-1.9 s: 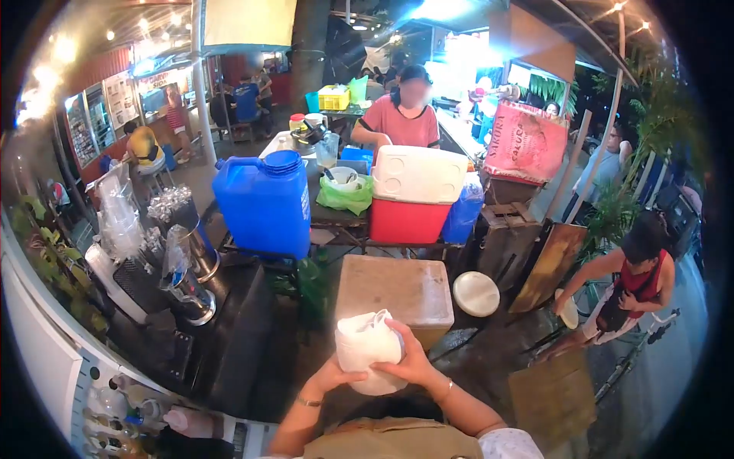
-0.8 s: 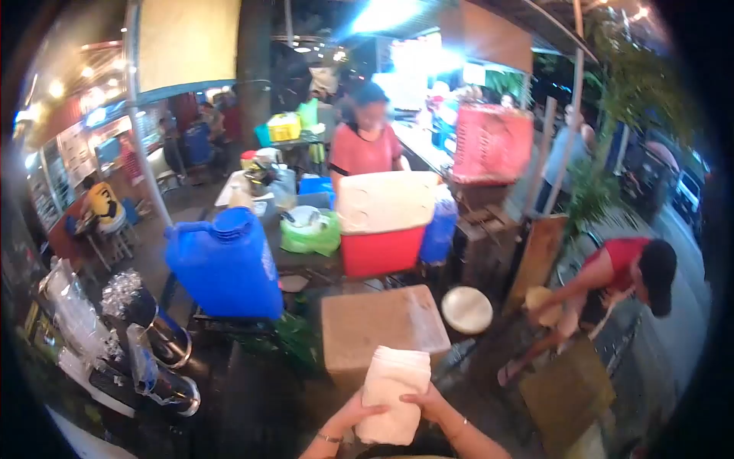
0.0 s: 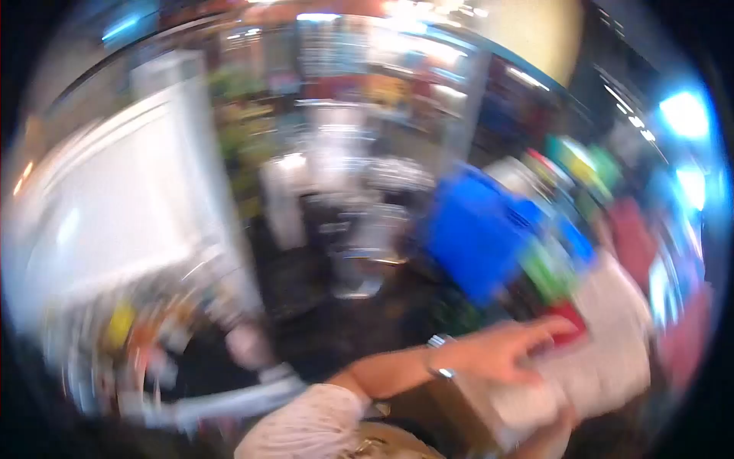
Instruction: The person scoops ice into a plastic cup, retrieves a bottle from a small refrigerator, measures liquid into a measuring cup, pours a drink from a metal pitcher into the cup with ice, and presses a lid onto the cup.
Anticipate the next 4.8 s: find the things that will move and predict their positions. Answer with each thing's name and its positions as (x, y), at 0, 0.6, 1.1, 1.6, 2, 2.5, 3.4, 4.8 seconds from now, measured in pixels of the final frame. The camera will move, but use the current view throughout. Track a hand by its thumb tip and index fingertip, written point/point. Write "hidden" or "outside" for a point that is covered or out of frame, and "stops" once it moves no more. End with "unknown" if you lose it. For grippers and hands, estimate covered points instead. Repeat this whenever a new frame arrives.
white folded towel bundle: (579, 361) (63, 267) (81, 110) (111, 108) (66, 147) hidden hidden hidden
clear plastic cup with ice: hidden hidden hidden hidden hidden hidden (98, 367) (181, 366)
left hand: (536, 386)/(566, 322) (65, 342)/(26, 282) (45, 136)/(57, 100) (108, 90)/(120, 91) unknown
right hand: (519, 382)/(529, 362) (91, 293)/(104, 223) (68, 113)/(128, 41) (77, 140)/(88, 96) unknown

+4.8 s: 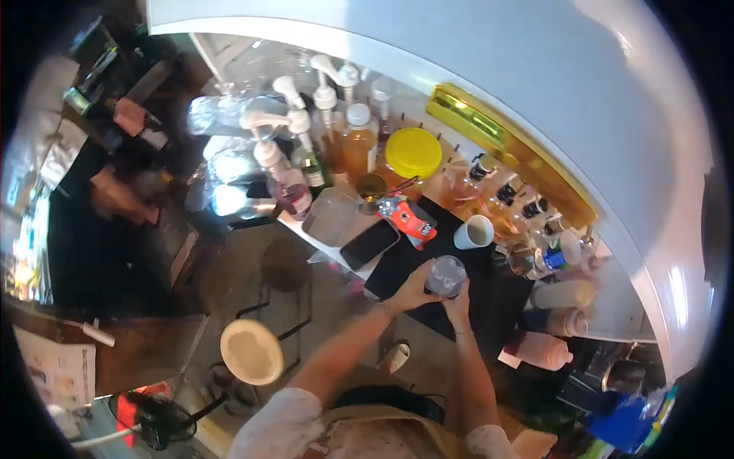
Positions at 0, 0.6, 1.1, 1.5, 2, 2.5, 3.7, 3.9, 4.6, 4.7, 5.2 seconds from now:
small clear measuring cup: hidden hidden (407, 265) (398, 259) (396, 359) hidden hidden (411, 264) stops
black mini refrigerator door: hidden hidden hidden hidden (523, 389) (517, 417) (531, 414) hidden hidden hidden hidden
translucent white plastic jug: hidden hidden hidden hidden hidden hidden (465, 403) (454, 419) (480, 423) (485, 411) (497, 383)
small white jug cap: hidden hidden hidden hidden hidden hidden (461, 381) (447, 391) hidden hidden hidden
left hand: (441, 298)/(434, 260) (325, 215)/(311, 192) (417, 277)/(412, 254) (412, 279)/(399, 252) (411, 364)/(414, 348) (491, 392)/(493, 386) (474, 418)/(466, 409) (464, 440)/(462, 426) (489, 400)/(490, 396) (498, 382)/(500, 379) (504, 372)/(508, 357)
right hand: (434, 294)/(459, 270) (457, 339)/(477, 308) (470, 368)/(475, 353) (501, 374)/(505, 374) (509, 376)/(511, 381) (486, 437)/(489, 440) (467, 435)/(485, 423) (450, 437)/(459, 425) (480, 428)/(489, 422) (484, 414)/(493, 409) (498, 388)/(504, 383)

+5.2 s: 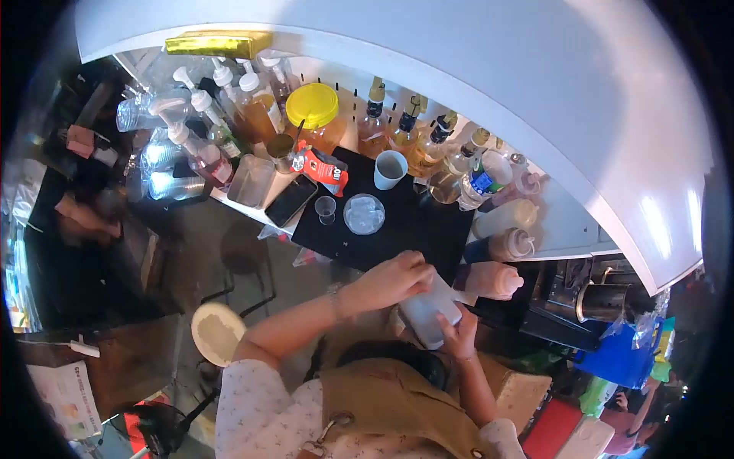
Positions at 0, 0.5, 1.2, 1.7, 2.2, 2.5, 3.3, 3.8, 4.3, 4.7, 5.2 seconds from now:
small clear measuring cup: (326, 209) (326, 209) (326, 209) (320, 214) (378, 263) (403, 281) (378, 285) (370, 283) stops
translucent white plastic jug: (429, 310) (439, 304) (449, 308) (438, 309) (463, 323) (452, 313) (413, 302) (399, 298) (391, 294) stops
left hand: (428, 294)/(430, 277) (434, 292)/(439, 269) (390, 259)/(381, 245) (329, 220)/(317, 211) (386, 279)/(385, 251) (398, 286)/(408, 266) (366, 291)/(371, 269) (357, 290)/(359, 269) (353, 287)/(356, 266) stops
right hand: (434, 316)/(443, 311) (440, 313)/(451, 304) (458, 326)/(466, 319) (447, 323)/(458, 314) (446, 329)/(456, 311) (446, 331)/(462, 320) (410, 313)/(424, 297) (395, 308)/(407, 287) (386, 301)/(400, 284) (384, 301)/(398, 282) (384, 301)/(395, 280)

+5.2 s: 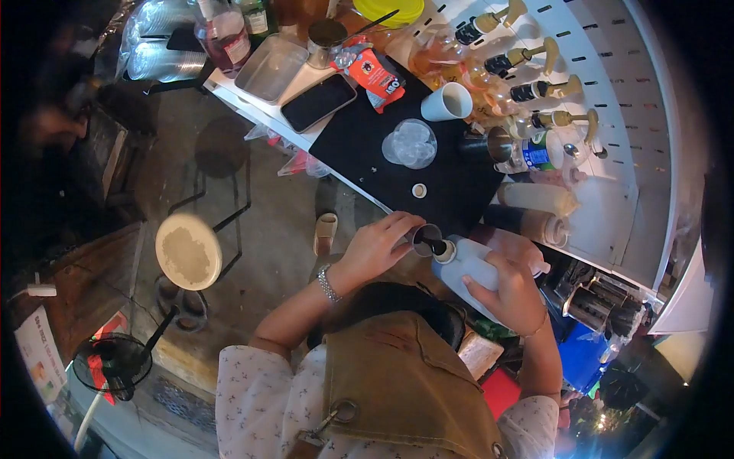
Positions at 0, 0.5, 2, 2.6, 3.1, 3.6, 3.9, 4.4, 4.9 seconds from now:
small clear measuring cup: (425, 240) hidden (417, 211) (398, 142) (405, 138) (415, 135) (422, 139) (397, 128) (370, 119)
translucent white plastic jug: (471, 273) (469, 269) (478, 252) (495, 250) (498, 250) (495, 250) (494, 252) (492, 249) (499, 225)
right hand: (467, 283)/(482, 259) (464, 279)/(480, 254) (479, 263)/(491, 249) (495, 253)/(504, 250) (498, 252)/(507, 249) (496, 252)/(503, 252) (495, 253)/(505, 253) (496, 252)/(505, 252) (509, 241)/(514, 239)

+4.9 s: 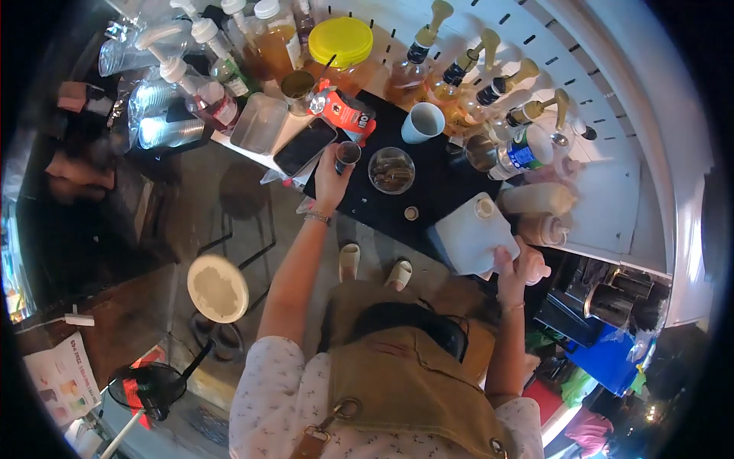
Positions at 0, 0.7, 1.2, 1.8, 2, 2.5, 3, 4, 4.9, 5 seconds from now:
black mini refrigerator door: hidden hidden hidden hidden hidden hidden hidden (509, 301) (497, 341) (497, 343)
translucent white plastic jug: (474, 235) (486, 233) (511, 247) (502, 244) (489, 242) (474, 238) (465, 236) (425, 315) (482, 298) hidden
small white jug cap: (412, 213) (413, 213) (501, 220) (502, 218) (506, 221) (502, 220) (497, 219) (444, 314) hidden hidden
left hand: (352, 164)/(342, 148) (419, 226)/(422, 213) (504, 233)/(504, 217) (495, 267)/(500, 245) (496, 306)/(503, 286) (515, 292)/(520, 274) (513, 289)/(517, 267) (439, 337)/(448, 320) (487, 298)/(485, 284) (490, 297)/(487, 286)
right hand: (492, 249)/(499, 246) (502, 260)/(519, 242) (514, 274)/(538, 256) (512, 230)/(509, 223) (510, 227)/(504, 220) (509, 229)/(498, 223) (508, 212)/(503, 191) (495, 297)/(496, 292) (472, 363)/(476, 364) (473, 361)/(477, 363)

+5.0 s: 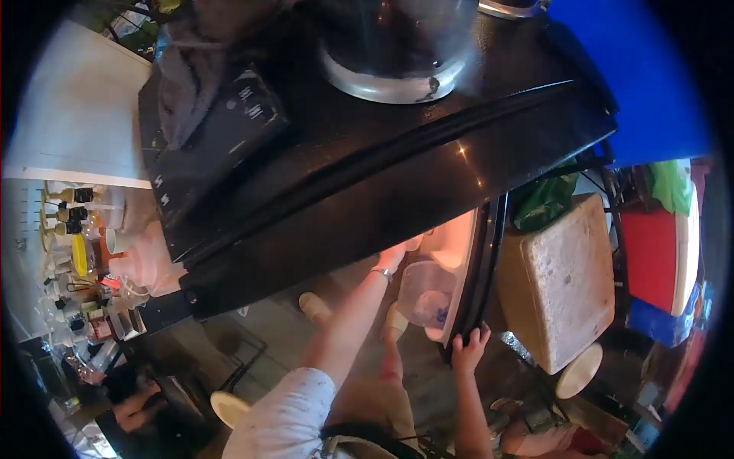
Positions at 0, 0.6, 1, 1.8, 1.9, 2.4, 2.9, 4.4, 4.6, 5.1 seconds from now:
black mini refrigerator door: (479, 275) (458, 281) (435, 267) hidden hidden hidden hidden hidden hidden hidden
left hand: (406, 232)/(391, 223) (440, 213)/(437, 210) (360, 278)/(365, 268) (232, 374)/(239, 370) (219, 373)/(224, 369) (149, 340)/(141, 328) (167, 358)/(158, 346) (172, 362)/(161, 349) (153, 333)/(134, 318) (138, 302)/(127, 289)
right hand: (457, 336)/(470, 329) (437, 332)/(451, 328) (405, 320)/(424, 313) (152, 314)/(140, 283) (145, 314)/(134, 282) (141, 309)/(135, 275) (146, 304)/(139, 270) (142, 306)/(132, 274) (142, 313)/(132, 275) (151, 303)/(136, 263)

